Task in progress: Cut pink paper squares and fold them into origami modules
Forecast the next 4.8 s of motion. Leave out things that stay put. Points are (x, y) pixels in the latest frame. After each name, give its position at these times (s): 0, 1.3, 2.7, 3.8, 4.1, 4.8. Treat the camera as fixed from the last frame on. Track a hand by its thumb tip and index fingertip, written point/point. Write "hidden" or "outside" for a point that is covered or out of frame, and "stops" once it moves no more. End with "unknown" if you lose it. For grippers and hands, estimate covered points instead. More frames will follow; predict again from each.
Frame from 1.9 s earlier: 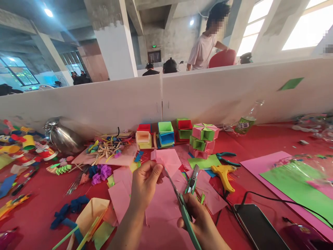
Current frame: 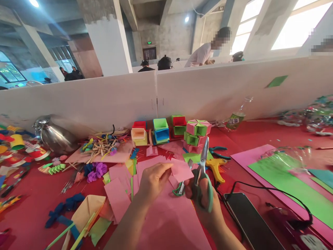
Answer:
green-handled scissors: (202, 170) (176, 191) (178, 193) (178, 190) (181, 189) (183, 188)
small pink paper square: (181, 170) (158, 152) (167, 157) (170, 159) (167, 158) (170, 166)
left hand: (170, 168)/(175, 167) (153, 154)/(154, 158) (161, 159)/(163, 164) (165, 161)/(166, 166) (161, 158)/(162, 163) (165, 171)/(165, 176)
right hand: (204, 178)/(190, 178) (168, 203)/(178, 198) (168, 198)/(179, 200) (168, 196)/(179, 198) (171, 191)/(179, 194) (177, 167)/(177, 155)

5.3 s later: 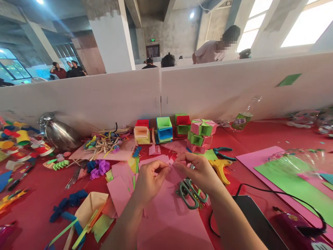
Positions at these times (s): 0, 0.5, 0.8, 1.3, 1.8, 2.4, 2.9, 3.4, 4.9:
small pink paper square: (174, 172) (172, 168) (170, 168) (160, 159) (166, 162) (160, 157) (164, 159) (164, 162) (171, 157)
left hand: (172, 167)/(172, 172) (169, 167)/(168, 171) (166, 164)/(168, 169) (167, 165)/(165, 167) (165, 168)/(167, 172) (159, 161)/(157, 146) (163, 164)/(163, 149) (162, 168)/(166, 151) (153, 161)/(152, 156)
right hand: (175, 163)/(176, 167) (179, 160)/(179, 164) (176, 163)/(175, 165) (170, 174)/(163, 167) (173, 167)/(169, 161) (167, 168)/(163, 165) (171, 162)/(167, 154) (171, 164)/(164, 152) (182, 156)/(179, 154)

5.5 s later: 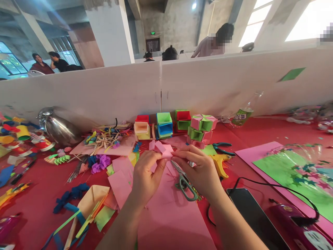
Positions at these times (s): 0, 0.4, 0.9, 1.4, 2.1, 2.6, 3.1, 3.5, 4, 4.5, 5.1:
small pink paper square: (164, 150) (163, 149) (164, 148) (165, 151) (167, 155) stops
left hand: (165, 159)/(166, 161) (165, 158)/(164, 160) (166, 159)/(165, 156) (163, 159)/(166, 159) (167, 167)/(171, 161) (163, 161)/(166, 160) (163, 161)/(165, 158) (162, 161)/(168, 159) stops
right hand: (174, 156)/(171, 156) (173, 157)/(169, 159) (174, 157)/(170, 158) (177, 156)/(174, 159) (178, 158)/(176, 163) (174, 161)/(170, 158) (176, 159)/(169, 160) (179, 158)/(171, 161) (178, 158)/(175, 164) (178, 157)/(178, 160) (180, 157)/(178, 160)

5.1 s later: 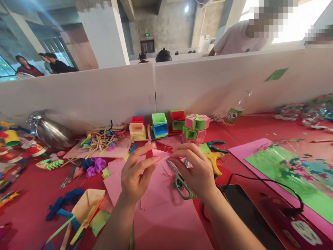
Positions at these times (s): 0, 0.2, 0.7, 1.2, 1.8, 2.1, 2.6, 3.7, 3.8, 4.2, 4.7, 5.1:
small pink paper square: (161, 155) (161, 155) (162, 156) (161, 158) (161, 162) (161, 163) (161, 164) (162, 160) (162, 163) (171, 149) (157, 151) (160, 155)
left hand: (154, 162)/(159, 158) (156, 164)/(161, 160) (156, 164)/(162, 161) (159, 162)/(160, 151) (161, 163)/(164, 158) (159, 160)/(163, 161) (159, 161)/(161, 161) (161, 158)/(163, 161) (164, 161)/(167, 164) (155, 156)/(150, 161) (156, 159)/(154, 165) (168, 166)/(160, 170)
right hand: (173, 156)/(171, 159) (173, 155)/(171, 159) (169, 160)/(169, 158) (170, 160)/(169, 165) (170, 162)/(166, 165) (167, 163)/(166, 169) (170, 162)/(171, 171) (174, 154)/(172, 157) (169, 159)/(167, 153) (183, 148)/(179, 148) (160, 163)/(157, 160) (160, 166)/(162, 158)

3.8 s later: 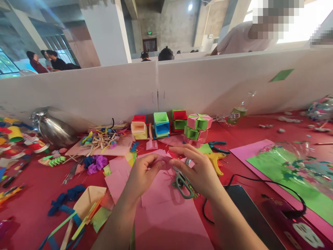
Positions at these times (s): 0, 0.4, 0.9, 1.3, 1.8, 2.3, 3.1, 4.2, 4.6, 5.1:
small pink paper square: (164, 162) (174, 148) (159, 150) (162, 154) (164, 151) (161, 154) (160, 160) (163, 148) (162, 148) (160, 148)
left hand: (166, 160)/(169, 163) (157, 155)/(152, 160) (158, 157)/(156, 164) (170, 165)/(162, 169) (164, 158)/(160, 158) (162, 159)/(159, 140) (160, 164)/(163, 143) (164, 161)/(164, 153) (160, 158)/(158, 148) (161, 157)/(160, 150)
right hand: (171, 158)/(169, 152) (185, 147)/(182, 148) (163, 162)/(159, 159) (162, 165)/(165, 157) (170, 158)/(168, 154) (174, 160)/(167, 145) (169, 162)/(162, 152) (174, 152)/(169, 148) (172, 153)/(168, 149) (170, 156)/(166, 151)

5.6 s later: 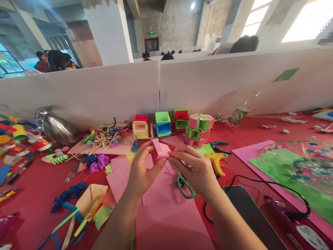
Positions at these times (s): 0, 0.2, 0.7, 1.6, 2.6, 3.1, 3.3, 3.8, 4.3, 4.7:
small pink paper square: (161, 149) (162, 149) (166, 149) (167, 150) (168, 155) (164, 152) stops
left hand: (164, 157)/(162, 149) (165, 158)/(164, 150) (163, 167)/(163, 147) (164, 162)/(167, 161) (162, 161)/(166, 160) (161, 159)/(164, 159) (161, 159)/(162, 153) (158, 155)/(164, 154) (162, 159)/(167, 156) (158, 158)/(162, 156)
right hand: (173, 157)/(167, 156) (171, 158)/(166, 155) (177, 154)/(174, 157) (176, 156)/(173, 157) (176, 159)/(175, 158) (172, 160)/(168, 157) (174, 159)/(167, 157) (171, 158)/(170, 158) (176, 155)/(172, 158) (173, 155)/(173, 157)

